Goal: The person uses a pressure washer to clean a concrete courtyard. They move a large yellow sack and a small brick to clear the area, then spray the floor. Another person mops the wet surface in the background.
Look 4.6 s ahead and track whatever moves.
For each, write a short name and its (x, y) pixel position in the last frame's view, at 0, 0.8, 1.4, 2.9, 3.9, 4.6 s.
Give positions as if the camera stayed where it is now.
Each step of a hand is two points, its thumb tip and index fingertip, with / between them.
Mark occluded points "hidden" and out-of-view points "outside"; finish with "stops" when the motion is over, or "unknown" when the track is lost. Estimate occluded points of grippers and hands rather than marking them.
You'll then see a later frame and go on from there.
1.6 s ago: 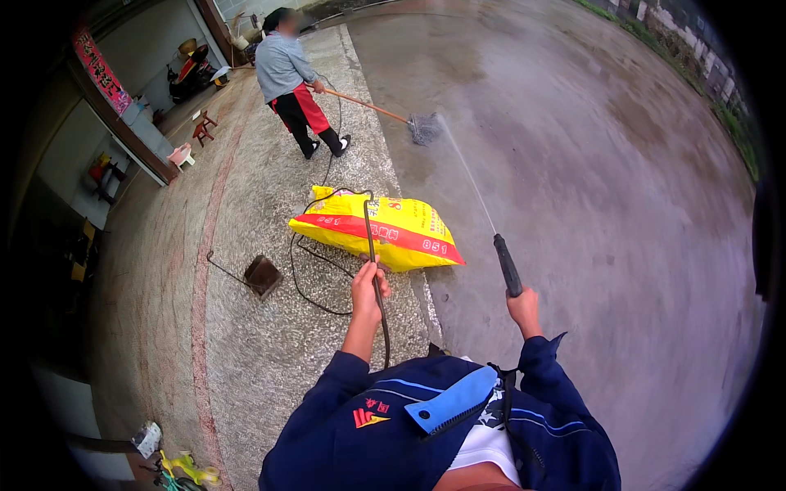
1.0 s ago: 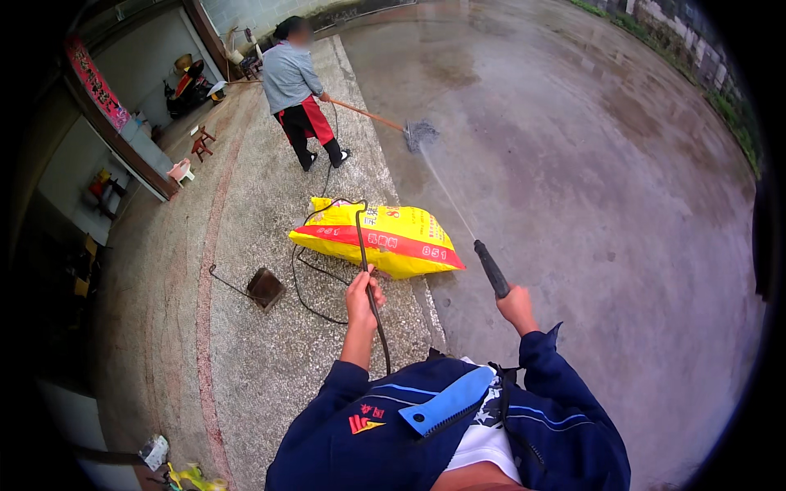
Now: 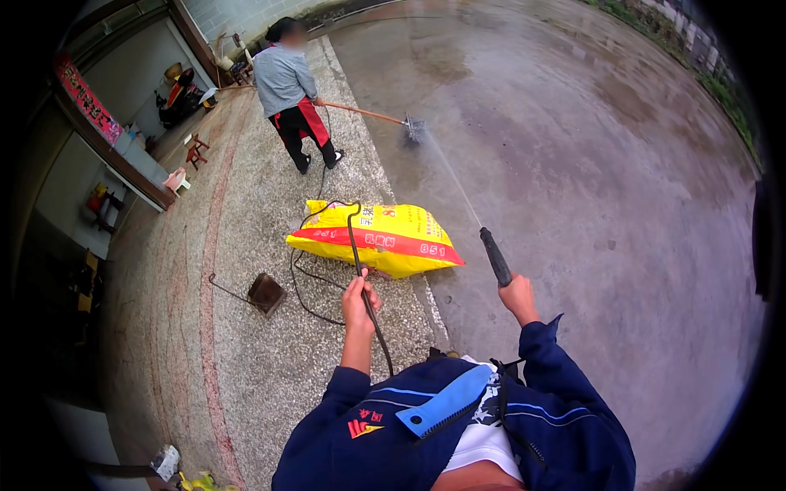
black pressure washer spray gun: (496, 259) (487, 258) (490, 264) (546, 329) (522, 311) (517, 291)
black pressure washer hose: (364, 295) (363, 293) (364, 291) (350, 273) (407, 302) (389, 317)
left hand: (359, 279)/(366, 271) (359, 276)/(366, 270) (361, 275)/(367, 268) (345, 257)/(352, 250) (400, 276)/(410, 274) (383, 298)/(391, 292)
right hand: (505, 284)/(507, 281) (497, 283)/(500, 278) (502, 289)/(502, 284) (545, 350)/(548, 349) (533, 336)/(532, 330) (527, 318)/(527, 313)

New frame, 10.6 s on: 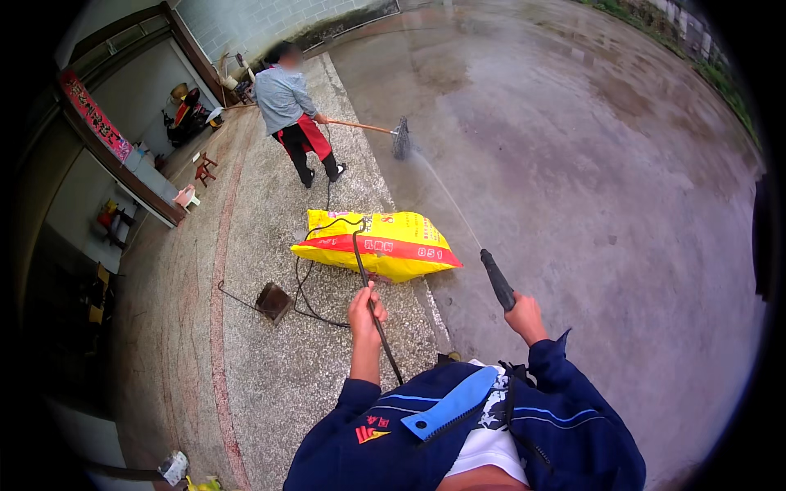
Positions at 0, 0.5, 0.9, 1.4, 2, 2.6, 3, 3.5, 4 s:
black pressure washer spray gun: (499, 281) (498, 283) (526, 291) (515, 291) (524, 283) (536, 295) (581, 351) (564, 340) (587, 336)
black pressure washer hose: (371, 306) (371, 305) (366, 307) (372, 304) (355, 297) (376, 284) (425, 289) (463, 305) (527, 316)
left hand: (365, 289)/(372, 283) (364, 288)/(372, 283) (350, 287)/(363, 279) (363, 282)/(372, 273) (346, 284)/(355, 277) (362, 263)/(372, 245) (416, 266)/(427, 249) (457, 277)/(466, 259) (527, 293)/(535, 273)
right hand: (511, 307)/(511, 301) (510, 310)/(511, 305) (530, 314)/(531, 310) (524, 317)/(526, 313) (529, 309)/(531, 306) (540, 320)/(541, 315) (578, 373)/(581, 373) (567, 366)/(568, 361) (586, 358)/(586, 353)

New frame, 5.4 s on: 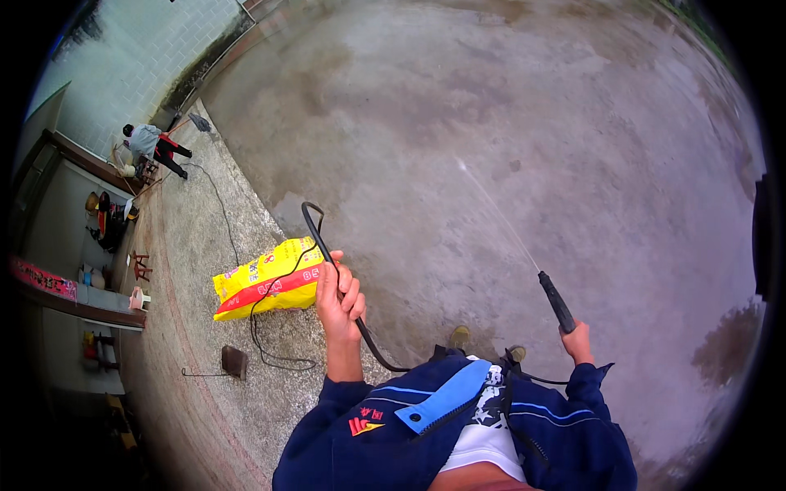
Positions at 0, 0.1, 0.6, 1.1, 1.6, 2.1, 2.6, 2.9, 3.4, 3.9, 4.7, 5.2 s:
black pressure washer spray gun: (558, 303) (554, 299) (560, 282) (596, 247) (593, 206) (551, 183) (578, 172) (612, 164) (654, 163) (668, 123) (645, 78) (624, 82)
black pressure washer hose: (341, 288) (356, 289) (494, 317) (541, 277) (348, 425) (586, 115) (427, 219) (511, 188) (577, 144) (586, 104) (618, 69) (632, 72)
left hand: (321, 268)/(336, 255) (333, 266)/(348, 253) (478, 287)/(489, 265) (531, 250)/(540, 241) (345, 425)/(345, 434) (578, 90)/(585, 80) (411, 197)/(413, 196) (499, 164)/(497, 161) (571, 126)/(568, 123) (582, 89)/(574, 87) (612, 56)/(600, 53) (624, 60)/(616, 60)
right hand: (561, 327)/(565, 323) (561, 324)/(565, 319) (577, 302)/(577, 298) (609, 265)/(610, 261) (604, 216)/(605, 216) (565, 186)/(567, 187) (594, 182)/(594, 183) (623, 177)/(624, 178) (660, 175)/(660, 178) (672, 133)/(674, 136) (649, 85)/(653, 87) (628, 89)/(631, 94)

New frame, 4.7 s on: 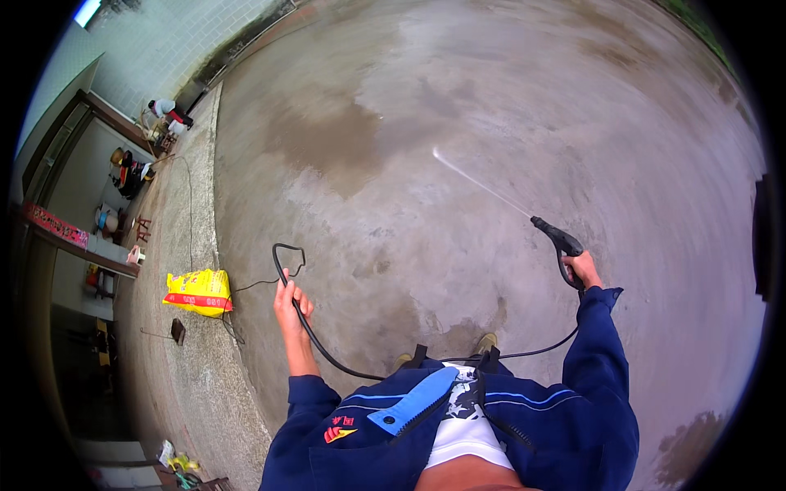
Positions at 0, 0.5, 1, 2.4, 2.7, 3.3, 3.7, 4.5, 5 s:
black pressure washer spray gun: (562, 242) (527, 231) (476, 235) (408, 300) (386, 300) (319, 318) (299, 297) (271, 260) (246, 238)
black pressure washer hose: (295, 303) (307, 319) (276, 334) (245, 372) (225, 376) (192, 378) (176, 371) (147, 312) (141, 295)
left hand: (290, 283)/(286, 269) (301, 297)/(301, 288) (269, 315)/(270, 305) (243, 364)/(246, 357) (222, 370)/(224, 362) (190, 373)/(191, 366) (173, 363)/(174, 357) (143, 304)/(144, 299) (137, 288)/(138, 283)
right hand: (565, 258)/(570, 265) (523, 247)/(528, 255) (477, 253)/(483, 260) (409, 317)/(412, 325) (383, 316)/(386, 324) (320, 332)/(325, 338) (299, 313)/(301, 320) (268, 272)/(270, 278) (245, 251)/(246, 256)

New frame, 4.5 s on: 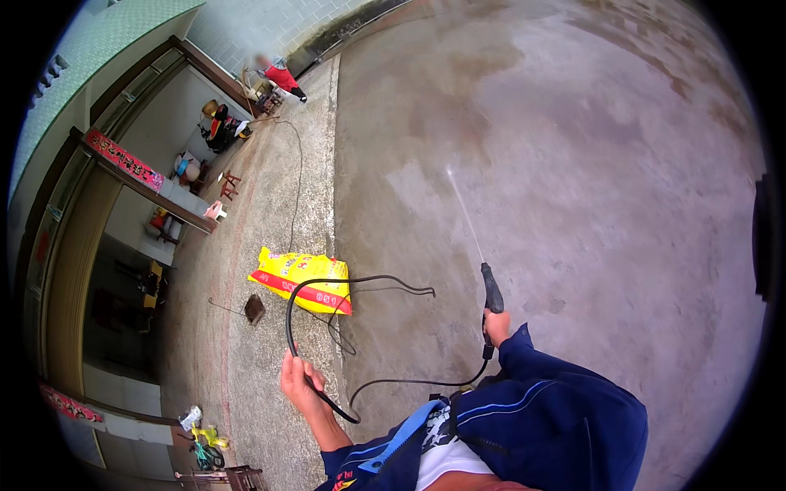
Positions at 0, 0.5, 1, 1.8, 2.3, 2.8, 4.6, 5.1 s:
black pressure washer spray gun: (493, 293) (453, 253) (404, 246) (405, 218) (442, 232) (449, 244) (485, 201) (477, 197)
black pressure washer hose: (303, 373) (269, 317) (246, 291) (242, 284) (261, 261) (280, 237) (318, 202) (317, 197)
left hand: (294, 358)/(293, 345) (261, 303)/(263, 294) (241, 278)/(244, 271) (238, 273)/(240, 266) (258, 249)/(260, 241) (279, 224)/(283, 216) (318, 187)/(319, 179) (317, 185)/(319, 179)
right hand: (486, 309)/(486, 316) (447, 270)/(447, 278) (402, 259)/(403, 269) (397, 233)/(398, 241) (431, 247)/(430, 253) (438, 257)/(438, 262) (479, 213)/(479, 219) (467, 211)/(467, 217)

